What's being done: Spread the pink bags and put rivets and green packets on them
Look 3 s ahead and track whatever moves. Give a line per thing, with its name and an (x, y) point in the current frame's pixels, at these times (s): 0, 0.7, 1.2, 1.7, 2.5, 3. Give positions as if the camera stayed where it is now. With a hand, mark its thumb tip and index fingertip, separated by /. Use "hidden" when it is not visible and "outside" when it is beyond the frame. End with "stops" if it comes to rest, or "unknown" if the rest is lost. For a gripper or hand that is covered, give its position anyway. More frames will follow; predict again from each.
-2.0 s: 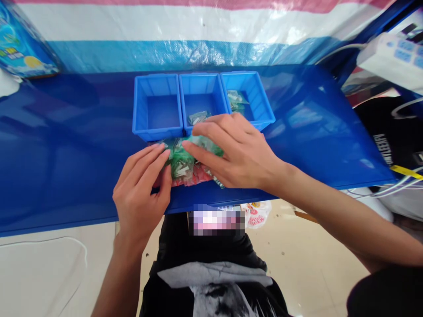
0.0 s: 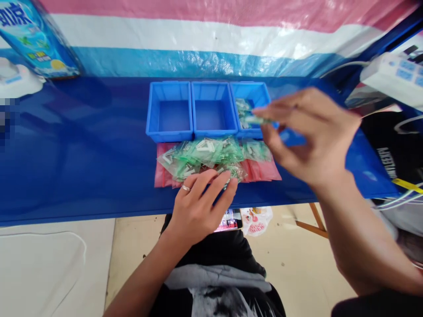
bunch of green rivet packets: (243, 107) (243, 107) (244, 115) (265, 82) (234, 147) (250, 150)
clear green packet of silver rivets: (230, 173) (226, 171) (225, 172) (225, 172) (225, 172) (222, 179)
left hand: (229, 191)/(237, 184) (221, 190)/(230, 187) (166, 175)/(171, 168) (163, 174)/(159, 163) (186, 184)/(202, 175) (211, 198)/(207, 177)
right hand: (263, 128)/(251, 115) (269, 139)/(260, 131) (235, 126)/(238, 110) (248, 98)/(240, 86) (228, 155)/(220, 154) (260, 165)/(253, 167)

